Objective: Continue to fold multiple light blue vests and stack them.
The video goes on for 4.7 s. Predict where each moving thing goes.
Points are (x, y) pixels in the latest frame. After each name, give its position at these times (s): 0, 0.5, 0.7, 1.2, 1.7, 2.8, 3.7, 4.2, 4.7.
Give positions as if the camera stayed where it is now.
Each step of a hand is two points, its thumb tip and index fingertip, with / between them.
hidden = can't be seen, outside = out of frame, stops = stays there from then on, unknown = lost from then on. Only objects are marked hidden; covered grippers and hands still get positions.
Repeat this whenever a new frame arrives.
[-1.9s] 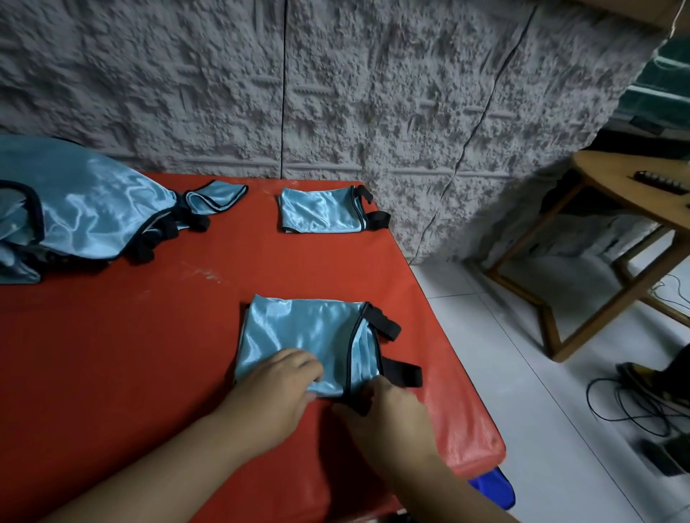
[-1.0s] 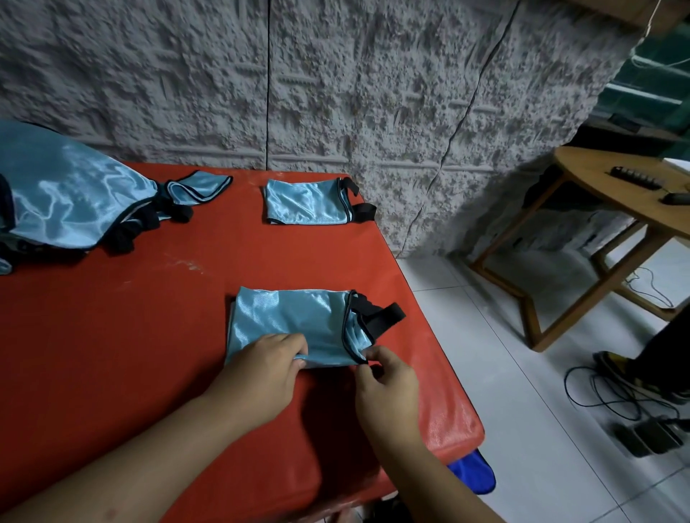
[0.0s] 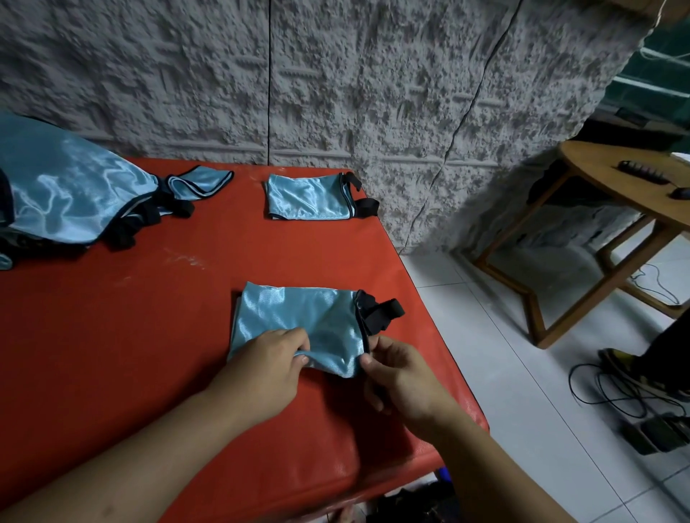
light blue satin vest with black trim: (305, 327) (305, 326) (306, 328) (303, 329) (304, 331) (303, 324) (284, 353) (296, 358) (293, 360)
left hand: (305, 355)/(303, 355) (313, 368)/(306, 360) (318, 381)/(313, 323) (316, 382)/(307, 326) (317, 372)/(312, 323) (251, 347)/(262, 340) (277, 336)/(281, 304) (284, 373)/(293, 330) (284, 380)/(296, 325)
right hand: (356, 361)/(358, 362) (351, 373)/(367, 373) (344, 362)/(354, 369) (339, 330)/(353, 347) (346, 386)/(349, 379) (361, 365)/(349, 351) (316, 384)/(301, 358) (329, 308)/(349, 329) (324, 337)/(337, 348)

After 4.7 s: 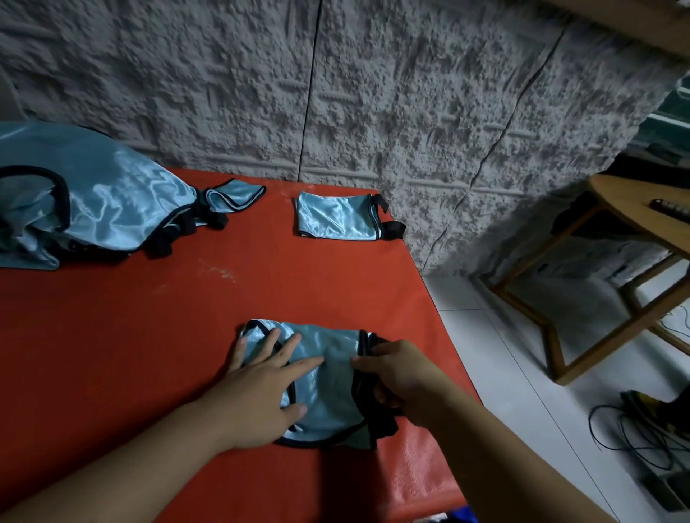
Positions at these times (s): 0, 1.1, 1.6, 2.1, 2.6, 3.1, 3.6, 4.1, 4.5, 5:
light blue satin vest with black trim: (321, 384) (314, 391) (322, 376) (317, 349) (337, 216) (341, 214) stops
light blue satin vest with black trim: (102, 189) (102, 189) (102, 189) (102, 189) (102, 189) (102, 189) (102, 189) (61, 178) (158, 238) (251, 336)
left hand: (307, 402)/(323, 346) (275, 357)/(239, 350) (271, 348)/(266, 351) (270, 327)/(273, 314) (298, 208)/(298, 196) (294, 218)/(295, 197) (159, 243)/(152, 218) (91, 165)/(108, 168) (136, 266)/(144, 263) (191, 399)/(196, 322)
right hand: (350, 361)/(362, 373) (356, 388)/(381, 395) (367, 370)/(369, 370) (359, 340)/(365, 340) (373, 213)/(376, 207) (377, 201)/(385, 207) (218, 271)/(219, 255) (136, 184)/(119, 203) (244, 203)/(226, 211) (362, 346)/(363, 316)

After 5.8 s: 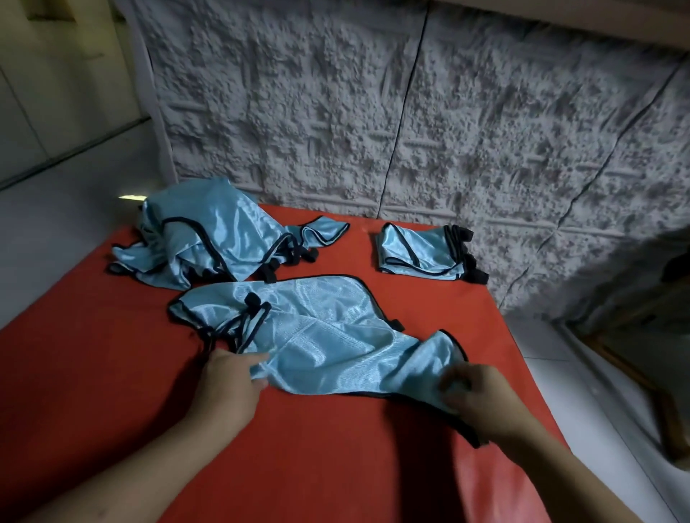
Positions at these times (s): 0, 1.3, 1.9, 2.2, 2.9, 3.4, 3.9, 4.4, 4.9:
light blue satin vest with black trim: (329, 343) (325, 332) (326, 337) (323, 341) (333, 332) (346, 260) (373, 253) (344, 312) (342, 356)
left hand: (266, 384)/(272, 352) (263, 357)/(273, 350) (261, 296)/(266, 311) (266, 319)/(255, 304) (250, 290)/(252, 283) unknown
right hand: (449, 399)/(438, 392) (470, 331)/(469, 313) (459, 319)/(462, 316) (440, 342)/(441, 316) (468, 315)/(465, 334) unknown

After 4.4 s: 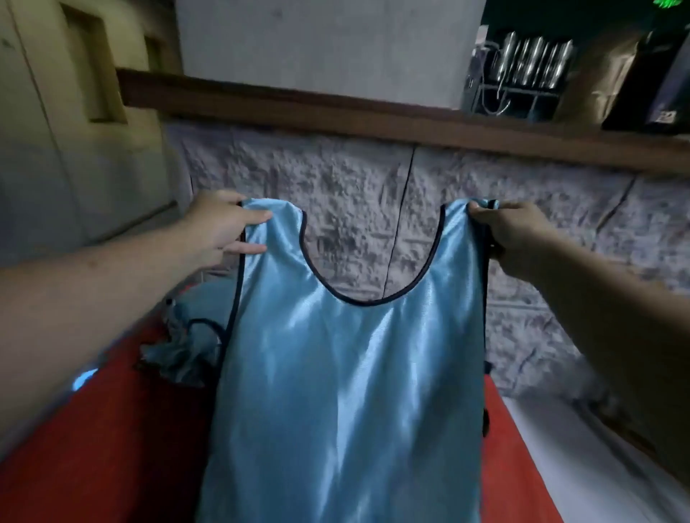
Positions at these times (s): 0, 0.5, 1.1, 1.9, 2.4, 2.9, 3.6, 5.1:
light blue satin vest with black trim: (350, 404) (348, 434) (347, 474) (347, 481) (346, 470) (343, 482) (341, 496) (361, 503)
left hand: (274, 216)/(253, 203) (293, 314)/(282, 292) outside outside outside outside outside (284, 393)/(277, 392)
right hand: (463, 206)/(468, 211) (412, 310)/(426, 297) outside outside outside outside outside (461, 417)/(471, 443)

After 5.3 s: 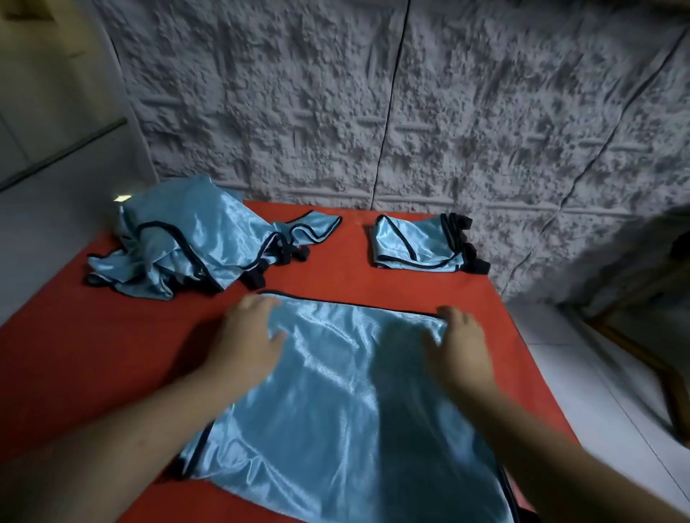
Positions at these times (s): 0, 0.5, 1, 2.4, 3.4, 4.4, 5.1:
light blue satin vest with black trim: (347, 404) (341, 409) (340, 418) (345, 420) (288, 434) (273, 427) (313, 433)
left hand: (283, 335)/(279, 307) (221, 455)/(217, 414) (184, 486)/(178, 472) (303, 371)/(305, 336) (185, 485)/(161, 481) (137, 461)/(136, 460) (263, 434)/(236, 431)
right hand: (427, 332)/(440, 315) (433, 439)/(444, 392) outside/(409, 469) (387, 360)/(399, 321) (254, 339)/(218, 308) (244, 321)/(237, 318) (286, 282)/(268, 301)

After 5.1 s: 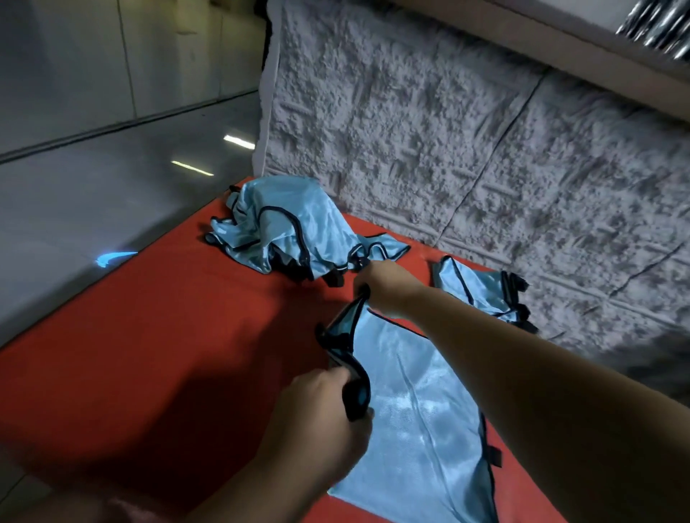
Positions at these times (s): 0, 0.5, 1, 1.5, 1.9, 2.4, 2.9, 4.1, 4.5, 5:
light blue satin vest with black trim: (404, 415) (424, 426) (429, 428) (437, 430) (435, 427) (435, 427) (438, 439) (437, 471) (453, 489) (441, 438)
left hand: (374, 401)/(351, 393) (451, 496)/(468, 485) outside/(474, 486) outside/(421, 493) (417, 506)/(427, 474) (432, 506)/(443, 479) outside/(383, 480) outside/(352, 513) (382, 484)/(366, 483) (395, 377)/(383, 385)
right hand: (378, 289)/(360, 300) (482, 360)/(459, 360) (508, 375)/(494, 344) (493, 478)/(480, 448) (446, 384)/(445, 350) (473, 385)/(498, 373) outside/(452, 499) outside outside (506, 446)/(509, 443)

